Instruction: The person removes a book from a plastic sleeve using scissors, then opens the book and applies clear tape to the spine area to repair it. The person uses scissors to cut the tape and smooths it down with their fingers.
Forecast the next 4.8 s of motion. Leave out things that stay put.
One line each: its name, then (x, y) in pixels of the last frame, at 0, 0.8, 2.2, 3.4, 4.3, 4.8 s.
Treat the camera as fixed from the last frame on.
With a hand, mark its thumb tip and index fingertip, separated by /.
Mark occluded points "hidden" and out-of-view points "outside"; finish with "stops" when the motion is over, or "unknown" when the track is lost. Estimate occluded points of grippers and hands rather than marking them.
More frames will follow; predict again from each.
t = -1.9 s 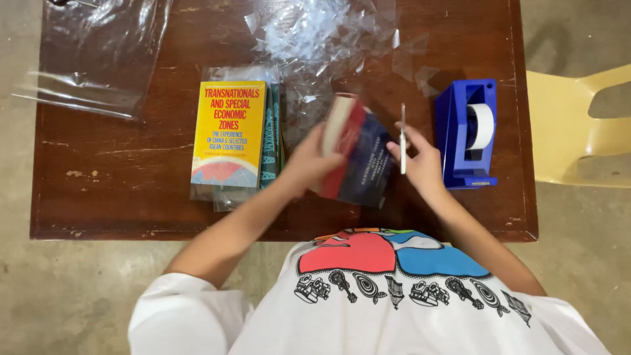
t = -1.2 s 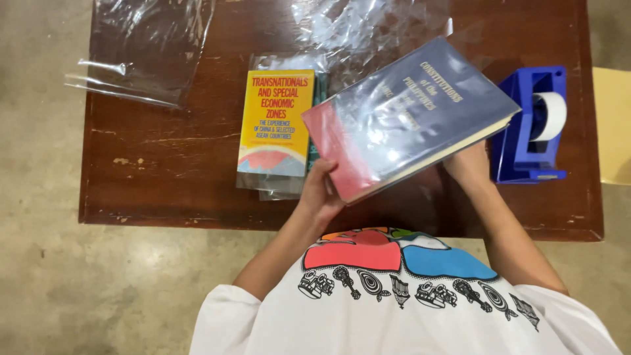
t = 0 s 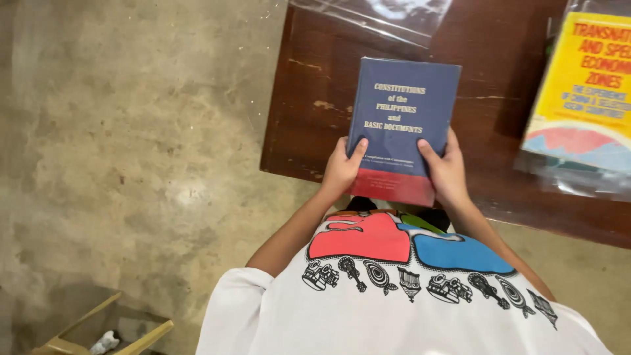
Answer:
navy and red Constitutions book: (402, 130) (344, 118) (262, 106) stops
yellow book in clear plastic cover: (590, 94) (590, 94) (560, 103) (580, 110) (556, 103) (544, 119)
white-handled scissors: outside outside outside (579, 119) (577, 102) (569, 114)
left hand: (368, 140)/(359, 143) (347, 143)/(344, 116) (446, 124)/(438, 108) (484, 132)/(469, 104) (524, 146)/(528, 120) (568, 69)/(573, 75)
right hand: (416, 141)/(438, 119) (351, 151)/(360, 124) (505, 141)/(525, 124) (583, 132)/(597, 119) (585, 106)/(589, 96) (588, 117)/(585, 120)

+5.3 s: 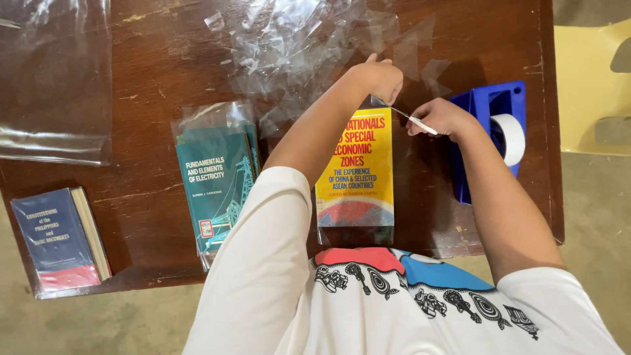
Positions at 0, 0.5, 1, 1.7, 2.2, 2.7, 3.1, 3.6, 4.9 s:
yellow book in clear plastic cover: (355, 168) (354, 166) (353, 165) (352, 166) (351, 165) (353, 165) (355, 163) (344, 156) (389, 145)
white-handled scissors: (411, 119) (413, 116) (408, 114) (402, 114) (395, 110) (392, 106) (415, 123) (377, 166) (370, 181)
left hand: (381, 101)/(386, 103) (382, 98)/(387, 101) (380, 97)/(385, 102) (377, 96)/(384, 101) (376, 91)/(383, 99) (387, 94)/(389, 92) (348, 26)/(348, 19) (332, 162)/(298, 132) (355, 128)/(350, 116)
right hand: (411, 133)/(411, 131) (412, 131)/(414, 132) (405, 128)/(405, 129) (397, 128)/(406, 129) (393, 124)/(398, 125) (389, 118)/(397, 119) (403, 130)/(412, 134) (367, 177)/(378, 156) (356, 183)/(357, 183)

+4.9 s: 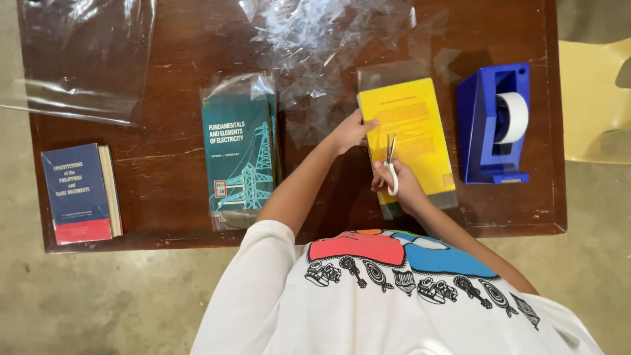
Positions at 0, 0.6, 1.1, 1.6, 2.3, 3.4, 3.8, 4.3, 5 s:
yellow book in clear plastic cover: (406, 141) (413, 158) (412, 159) (411, 161) (407, 159) (406, 147) (401, 139) (403, 140) (401, 146)
white-handled scissors: (389, 165) (354, 132) (353, 129) (354, 125) (361, 118) (411, 185) (408, 233) (396, 223) (390, 220)
left hand: (377, 120)/(372, 112) (364, 107)/(361, 110) (365, 108)/(360, 113) (362, 111)/(357, 114) (354, 106)/(353, 111) (378, 179)/(371, 151) (369, 204)/(368, 202) (372, 206)/(372, 205) (368, 211)/(370, 211)
right hand: (377, 162)/(376, 167) (355, 117)/(344, 136) (357, 110)/(347, 127) (358, 106)/(348, 123) (363, 96)/(354, 116) (398, 175)/(414, 166) (397, 241)/(402, 243) (385, 230)/(391, 235) (379, 228)/(389, 233)

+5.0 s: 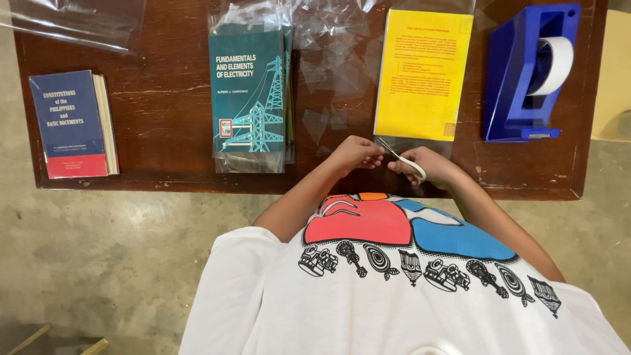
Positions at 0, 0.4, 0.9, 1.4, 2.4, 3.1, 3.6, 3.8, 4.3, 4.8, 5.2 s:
yellow book in clear plastic cover: (423, 75) (421, 77) (421, 78) (412, 74) (400, 86) (416, 77) (489, 64) (438, 92) (416, 115) (422, 134) (423, 136)
white-handled scissors: (402, 160) (395, 156) (420, 154) (431, 125) (434, 163) (475, 158) (571, 79) (522, 41) (479, 48) (379, 97) (377, 92)
left hand: (379, 151)/(381, 152) (379, 153)/(379, 154) (357, 128)/(344, 112) (357, 142)/(357, 125) (362, 156)/(362, 141) (394, 119)/(388, 126) (399, 47)/(408, 90) (387, 68)/(397, 75) (373, 89)/(364, 72) (383, 67)/(380, 69) (384, 68)/(380, 71)
right hand: (390, 167)/(400, 175) (382, 161)/(393, 169) (407, 162)/(415, 168) (411, 135)/(435, 115) (414, 168)/(421, 155) (447, 162)/(461, 143) (512, 84)/(568, 56) (477, 39)/(516, 30) (460, 47)/(474, 40) (386, 76)/(367, 98) (388, 69)/(366, 90)

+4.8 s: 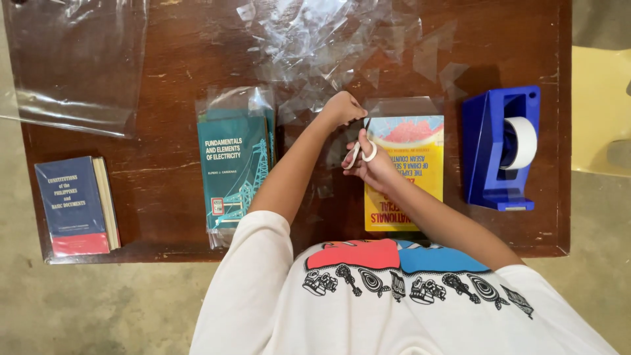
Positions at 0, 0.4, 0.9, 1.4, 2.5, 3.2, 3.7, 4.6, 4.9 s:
yellow book in clear plastic cover: (404, 174) (405, 176) (404, 177) (401, 180) (389, 183) (410, 149) (435, 113) (388, 140) (422, 142)
white-handled scissors: (361, 146) (358, 141) (354, 140) (356, 137) (417, 193) (480, 130) (511, 99) (514, 160) (537, 131)
left hand: (364, 114)/(362, 115) (364, 115)/(362, 117) (364, 115)/(360, 119) (362, 114)/(358, 119) (357, 197)/(350, 161) (378, 131)/(374, 115) (361, 181)/(365, 162) (368, 154)/(370, 104) (419, 158)/(419, 98)
right hand: (365, 128)/(350, 146) (367, 121)/(349, 138) (361, 119)/(346, 133) (363, 116)/(350, 131) (403, 192)/(428, 178) (450, 134)/(463, 117) (482, 98)/(494, 83) (484, 160)/(504, 141) (521, 120)/(528, 121)

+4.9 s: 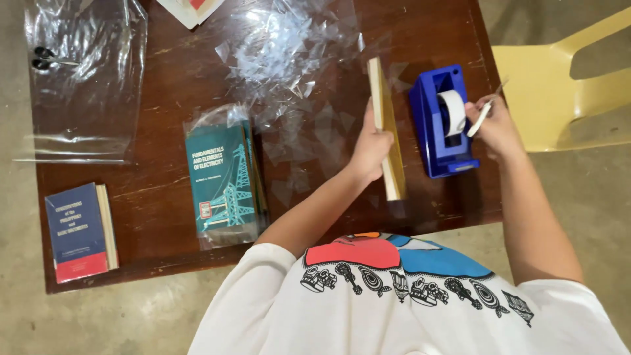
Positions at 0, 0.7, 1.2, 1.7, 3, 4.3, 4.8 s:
yellow book in clear plastic cover: (385, 129) (390, 132) (381, 136) (385, 142) (402, 172) (394, 170) (393, 171)
white-handled scissors: (486, 111) (413, 133) (424, 129) (438, 118) (372, 117) (360, 120) (355, 124)
left hand: (386, 144)/(376, 94) (385, 122)/(381, 115) (365, 141)/(360, 127) (394, 142)/(385, 116) (348, 128)/(351, 121) (343, 124)/(346, 122) (344, 124)/(346, 122)
right hand: (469, 104)/(477, 105) (390, 142)/(407, 130) (407, 141)/(427, 119) (427, 134)/(446, 111) (373, 133)/(383, 125) (362, 135)/(368, 129) (357, 137)/(363, 131)

